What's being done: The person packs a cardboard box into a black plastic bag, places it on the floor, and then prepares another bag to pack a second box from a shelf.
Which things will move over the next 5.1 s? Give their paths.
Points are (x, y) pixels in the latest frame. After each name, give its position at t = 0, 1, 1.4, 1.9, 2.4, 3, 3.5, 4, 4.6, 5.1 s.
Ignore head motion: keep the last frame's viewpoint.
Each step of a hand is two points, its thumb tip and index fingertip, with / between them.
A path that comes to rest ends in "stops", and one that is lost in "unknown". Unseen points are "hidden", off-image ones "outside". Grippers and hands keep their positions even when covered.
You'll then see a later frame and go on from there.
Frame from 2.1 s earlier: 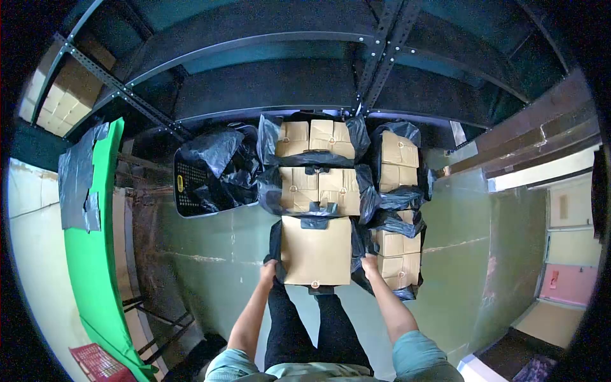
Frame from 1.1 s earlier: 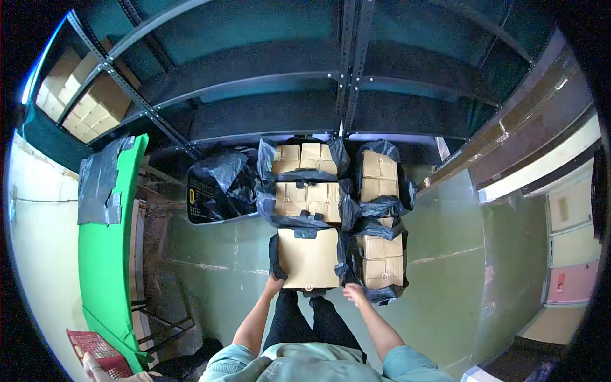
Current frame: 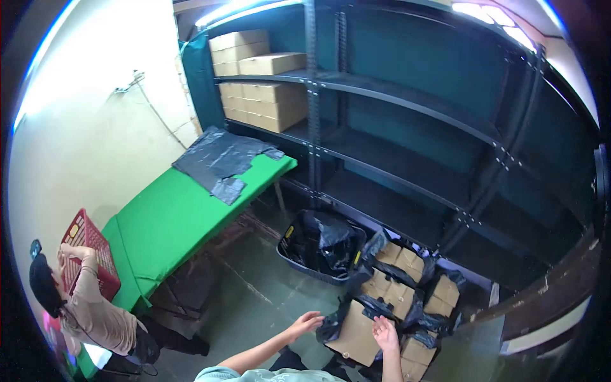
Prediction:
empty black plastic bag: (221, 159) (221, 159) (221, 159) (221, 159) (210, 164) (217, 182) (187, 175) (170, 186) (156, 209) (148, 215)
left hand: (318, 317)/(320, 313) (154, 256)/(157, 253) (173, 219)/(175, 220) (165, 223)/(165, 225) (157, 218)/(158, 219) (149, 225)/(150, 225) (148, 206)/(148, 206) (140, 189)/(143, 190) (110, 205)/(111, 201) (145, 194)/(144, 187)
right hand: (387, 320)/(381, 317) (245, 199)/(237, 199) (238, 172)/(234, 176) (231, 180)/(231, 182) (206, 171)/(207, 173) (232, 191)/(231, 193) (173, 162)/(178, 160) (161, 177)/(165, 176) (188, 183)/(192, 181) (150, 194)/(150, 189)

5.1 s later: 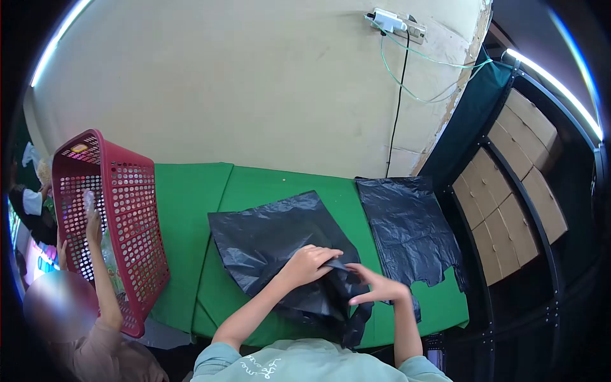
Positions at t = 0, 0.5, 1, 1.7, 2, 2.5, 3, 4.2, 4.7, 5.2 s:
empty black plastic bag: (286, 256) (283, 254) (281, 256) (311, 271) (301, 290) (306, 279) (308, 267) (306, 269) (296, 279) (298, 270)
left hand: (330, 268)/(339, 255) (297, 306)/(298, 287) (295, 327)/(297, 309) (273, 312)/(274, 299) (267, 324)/(269, 320) (275, 358)/(236, 327) (250, 334)/(223, 315) (273, 317)/(275, 300) (263, 296)/(268, 293) (270, 351)/(233, 332)
right hand: (351, 301)/(347, 266) (327, 298)/(327, 281) (350, 288)/(337, 275) (366, 280)/(357, 282) (387, 282)/(388, 273) (365, 324)/(388, 294) (386, 303)/(392, 281) (367, 298)/(362, 296) (371, 292)/(367, 290) (379, 315)/(389, 296)

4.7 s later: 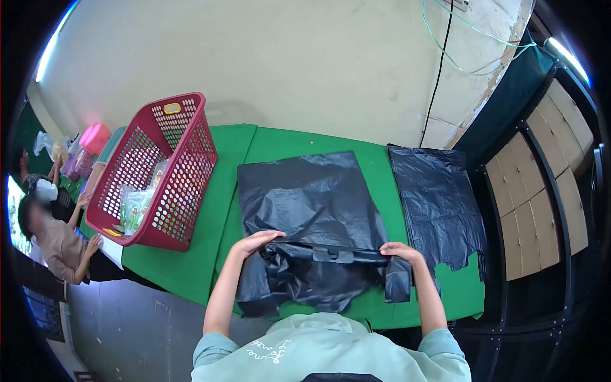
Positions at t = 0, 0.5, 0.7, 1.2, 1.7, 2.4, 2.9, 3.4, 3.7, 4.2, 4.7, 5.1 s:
empty black plastic bag: (313, 229) (316, 220) (317, 220) (334, 237) (337, 239) (347, 251) (338, 234) (334, 232) (336, 247) (337, 245) (341, 252) (324, 232)
left hand: (277, 235)/(283, 235) (272, 287)/(244, 264) (280, 291)/(251, 270) (258, 283)/(239, 265) (297, 279)/(284, 252) (294, 250)/(288, 262) (289, 268)/(285, 262) (271, 257)/(269, 244) (245, 240)/(249, 231) (248, 226)/(257, 227) (213, 217)/(225, 210) (213, 194)/(210, 189)
right hand: (382, 254)/(379, 252) (389, 283)/(402, 265) (401, 271)/(400, 270) (413, 280)/(425, 270) (378, 302)/(386, 287) (400, 262)/(395, 267) (383, 275)/(390, 270) (390, 267)/(390, 259) (425, 243)/(422, 237) (412, 238)/(421, 224) (442, 240)/(438, 236) (405, 213)/(400, 205)

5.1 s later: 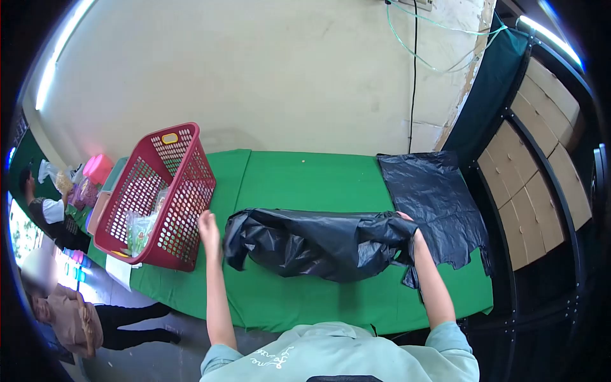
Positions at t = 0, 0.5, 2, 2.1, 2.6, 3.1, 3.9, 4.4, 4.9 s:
empty black plastic bag: (320, 244) (296, 253) (283, 248) (279, 249) (316, 256) (325, 258) (324, 265) (325, 270) (327, 278)
left hand: (212, 214)/(209, 210) (244, 250)/(282, 241) (287, 326)/(262, 294) (266, 329)/(239, 301) (246, 282)/(255, 274) (249, 274)/(234, 262) (222, 248)/(231, 243) (231, 250)/(242, 250) (271, 318)/(265, 285)
right hand: (397, 217)/(392, 210) (373, 242)/(377, 231) (367, 259)/(358, 241) (363, 257)/(354, 242) (389, 251)/(386, 251) (396, 253)/(404, 244) (423, 252)/(417, 233) (412, 241)/(403, 237) (409, 271)/(403, 255)

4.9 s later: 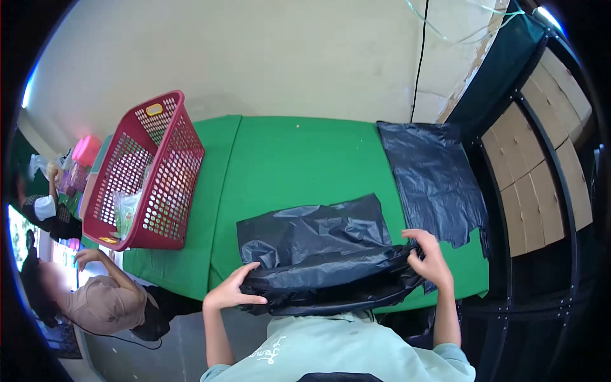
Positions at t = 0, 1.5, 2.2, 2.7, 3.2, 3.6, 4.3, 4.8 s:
empty black plastic bag: (325, 260) (321, 257) (344, 200) (330, 132) (342, 193) (355, 212) (340, 254) (342, 252)
left hand: (264, 303)/(257, 265) (252, 258)/(253, 244) (272, 220)/(272, 213) (303, 200)/(312, 192) (279, 245)/(252, 223) (289, 205)/(298, 187) (272, 223)/(264, 212) (295, 250)/(308, 236)
right hand: (413, 254)/(408, 236) (388, 246)/(384, 227) (413, 200)/(418, 192) (364, 217)/(368, 203) (392, 252)/(386, 245) (420, 260)/(419, 255) (420, 233)/(426, 226) (393, 262)/(398, 249)

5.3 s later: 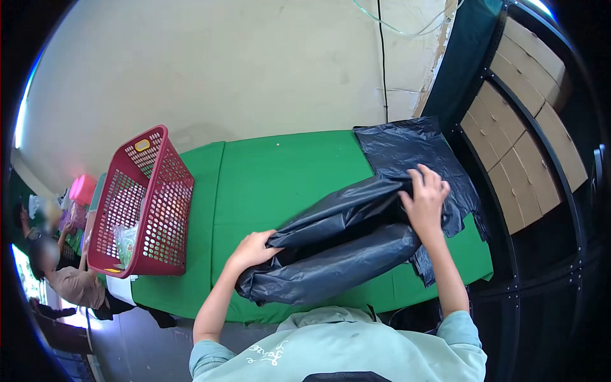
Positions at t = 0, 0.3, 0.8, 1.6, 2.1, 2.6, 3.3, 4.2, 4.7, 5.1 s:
empty black plastic bag: (339, 244) (328, 245) (315, 263) (310, 254) (314, 257) (310, 257) (303, 268) (302, 256) (303, 260) (307, 264)
left hand: (279, 250)/(278, 233) (267, 236)/(266, 231) (264, 235)/(257, 216) (313, 266)/(313, 266) (281, 259)/(279, 240) (291, 268)/(283, 262) (274, 291)/(280, 265) (269, 250)/(269, 239) (285, 264)/(295, 238) unknown
right hand: (405, 194)/(413, 175) (352, 260)/(359, 251) (348, 272)/(341, 258) (323, 236)/(318, 218) (367, 259)/(362, 257) (306, 278)/(296, 257) (304, 268)/(293, 242) (345, 255)/(325, 228) (323, 280)/(301, 264) (323, 289)/(310, 277)

